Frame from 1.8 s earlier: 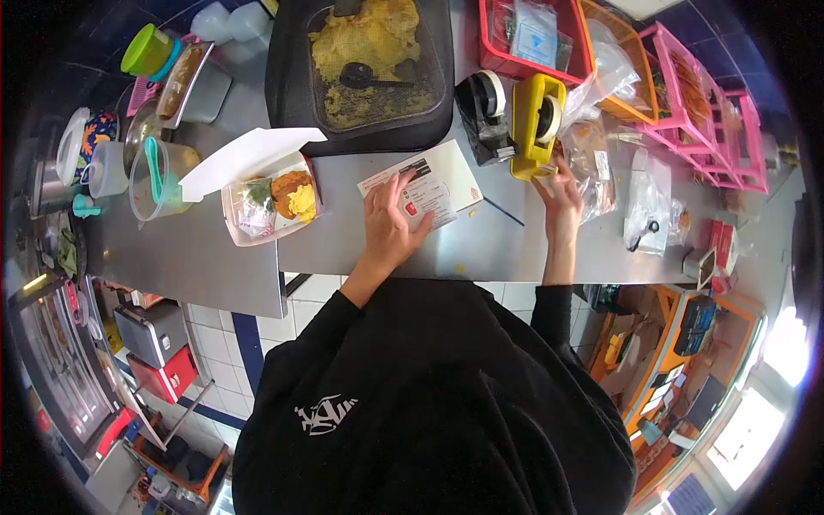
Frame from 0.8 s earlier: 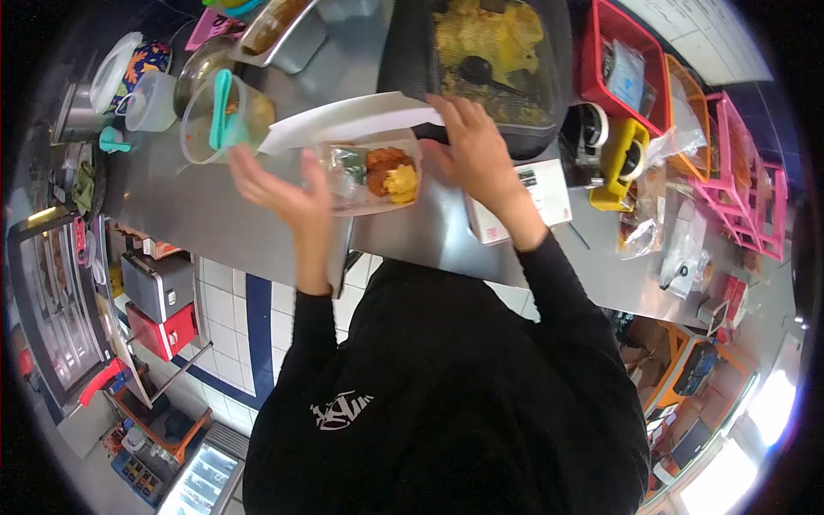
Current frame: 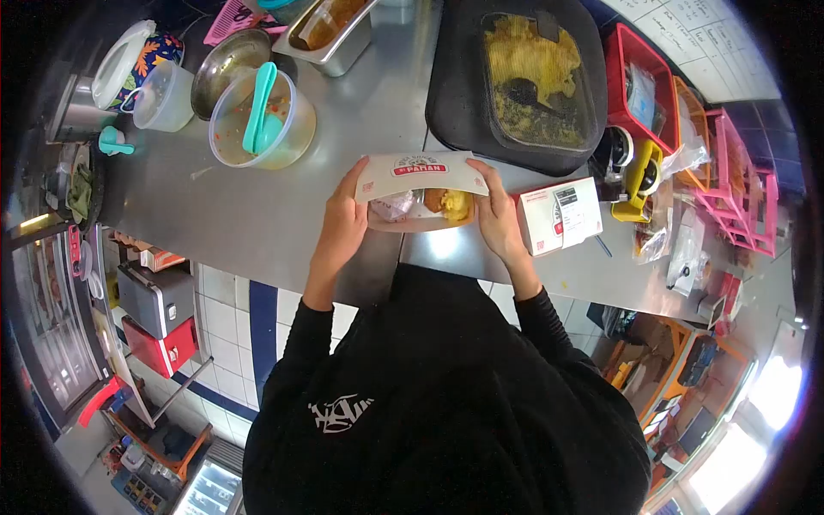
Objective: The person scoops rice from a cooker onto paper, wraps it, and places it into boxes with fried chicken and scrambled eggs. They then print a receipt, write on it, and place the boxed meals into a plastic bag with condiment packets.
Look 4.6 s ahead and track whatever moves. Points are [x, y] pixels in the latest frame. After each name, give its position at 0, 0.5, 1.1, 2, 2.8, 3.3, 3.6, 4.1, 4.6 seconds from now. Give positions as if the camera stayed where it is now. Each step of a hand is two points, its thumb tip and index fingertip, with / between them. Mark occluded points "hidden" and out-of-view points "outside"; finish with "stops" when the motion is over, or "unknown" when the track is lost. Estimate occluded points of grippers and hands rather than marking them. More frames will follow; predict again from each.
red and white meal box with logo: [421, 192] [413, 201] [416, 204] [426, 196] [563, 205] [558, 204] [583, 208] stops
left hand: [361, 188]/[366, 161] [355, 210]/[363, 179] [400, 227]/[390, 169] [411, 233]/[426, 179] [565, 245]/[580, 205] [567, 245]/[596, 236] [610, 252]/[627, 225] [689, 272]/[695, 263] [679, 266]/[691, 248]
right hand: [477, 192]/[472, 164] [472, 209]/[471, 187] [448, 243]/[432, 177] [656, 215]/[659, 215] [609, 260]/[611, 251] [602, 254]/[614, 238] [696, 265]/[699, 258] [683, 250]/[686, 242] [696, 247]/[698, 246]

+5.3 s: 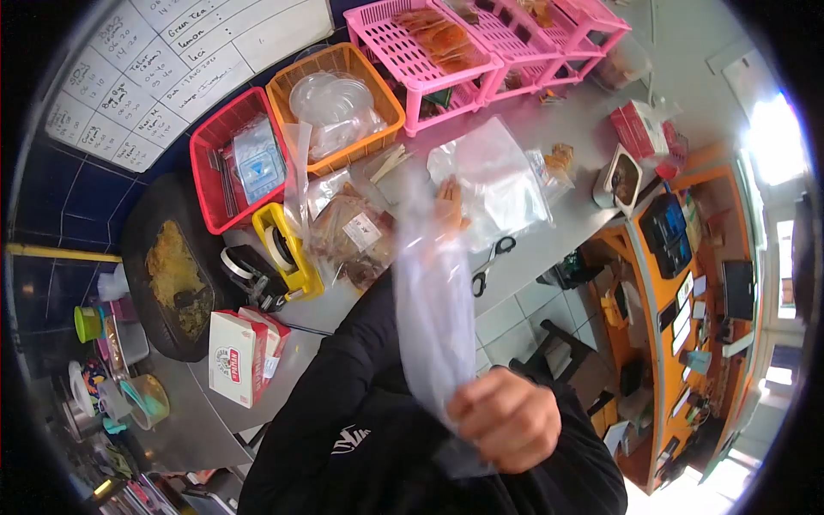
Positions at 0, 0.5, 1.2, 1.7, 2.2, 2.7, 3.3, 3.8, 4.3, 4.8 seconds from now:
clear plastic carrier bag: [435, 315] [486, 356] [393, 430] [524, 394] [623, 419] [684, 358] [684, 315] [694, 327] [682, 394] [482, 491]
left hand: [464, 210]/[460, 185] [415, 393]/[442, 373] [268, 420]/[336, 395] [437, 409]/[434, 401] [611, 401]/[606, 401] [656, 298]/[656, 301] [672, 287]/[675, 288] [680, 313]/[689, 308] [645, 445]/[642, 447] outside
right hand: [529, 464]/[502, 452] [571, 287]/[566, 288] [545, 375]/[543, 371] [613, 405]/[612, 393] [642, 408]/[635, 410] [689, 392]/[685, 393] [691, 294]/[697, 285] [685, 315]/[689, 304] [682, 359]/[688, 352] [520, 421]/[508, 431]

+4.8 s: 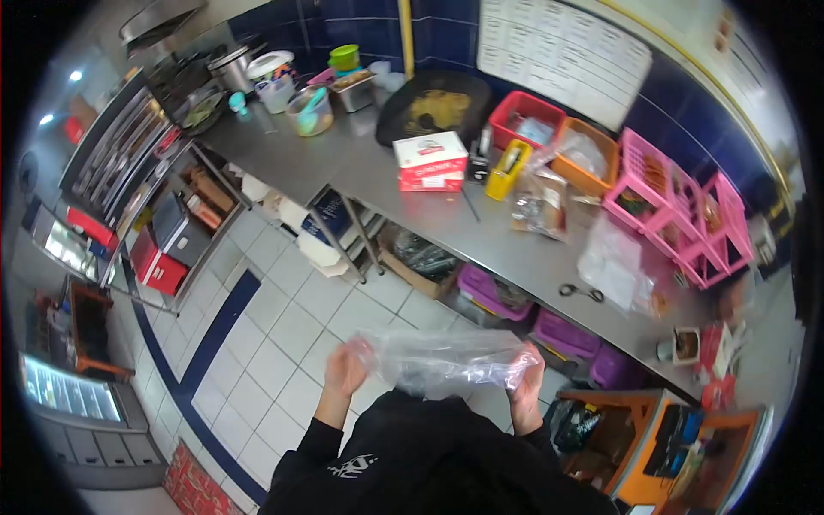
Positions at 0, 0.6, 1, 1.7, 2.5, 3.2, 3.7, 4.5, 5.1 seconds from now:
red and white meal box with receipt: [431, 182] [431, 182] [431, 182] [431, 182] [376, 128] [370, 143] [428, 143] stops
red and white meal box with logo: [430, 154] [429, 159] [407, 94] [363, 178] [347, 157] hidden hidden hidden hidden
clear plastic carrier bag: [444, 360] [334, 217] [372, 163] [355, 158] [338, 153] [368, 124] [413, 116] stops
thin clear plastic glove: hidden hidden hidden hidden hidden hidden [576, 140] [606, 141] [593, 169]
left hand: [344, 341]/[352, 342] [300, 227]/[303, 208] [328, 158]/[331, 137] [321, 152]/[325, 131] [320, 143]/[327, 128] [314, 95]/[328, 92] [446, 54]/[452, 47] [577, 156]/[576, 153] [584, 153]/[585, 151]
right hand: [531, 348]/[517, 345] [434, 175]/[407, 134] [401, 90]/[386, 52] [352, 174]/[333, 152] [362, 111]/[361, 69] [399, 116]/[417, 116] [589, 141]/[591, 136] [625, 145]/[624, 143] [592, 159]/[591, 159]

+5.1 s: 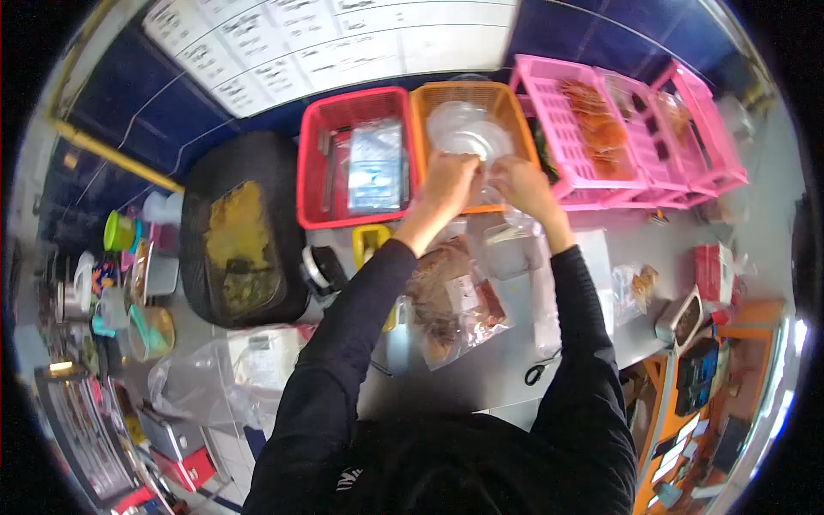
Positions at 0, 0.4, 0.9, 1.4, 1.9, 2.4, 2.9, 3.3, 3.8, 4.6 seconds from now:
red and white meal box with receipt: [268, 357] [268, 357] [268, 357] [268, 357] [268, 357] [230, 381] [230, 400] [246, 377] [264, 370] [451, 400]
clear plastic carrier bag: [219, 377] [219, 377] [219, 377] [219, 377] [222, 385] [216, 372] [219, 390] [249, 376] [257, 375] [446, 395]
thin clear plastic glove: [503, 193] [505, 185] [526, 151] [363, 333] hidden hidden hidden hidden hidden hidden
left hand: [477, 178]/[477, 173] [481, 179]/[481, 170] [474, 174]/[470, 158] [367, 361]/[336, 314] [154, 401]/[143, 392] [128, 390]/[120, 384] [181, 425]/[129, 392] [246, 386]/[211, 369] [246, 385]/[245, 379] [445, 398]/[434, 386]
right hand: [495, 179]/[493, 176] [497, 169]/[497, 166] [567, 131]/[562, 129] [366, 337]/[353, 307] [219, 365]/[218, 362] [234, 411]/[236, 380] [184, 397]/[148, 377] [218, 454]/[197, 452] [282, 410]/[276, 380] [516, 246]/[513, 244]

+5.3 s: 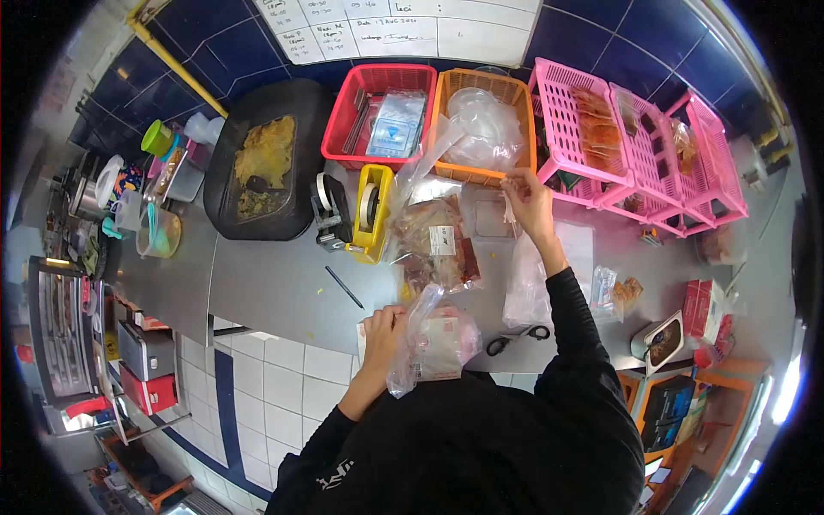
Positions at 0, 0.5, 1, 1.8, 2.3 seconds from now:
thin white cable tie: [510, 206] [494, 204] [489, 221] [494, 228] [510, 190]
left hand: [411, 336]/[406, 315] [414, 343]/[408, 320] [403, 338]/[407, 318] [398, 343]/[406, 334] [384, 347]/[399, 332]
right hand: [505, 184]/[509, 178] [508, 194]/[512, 190] [493, 240]/[494, 232] [494, 201]/[497, 197] [528, 169]/[527, 166]

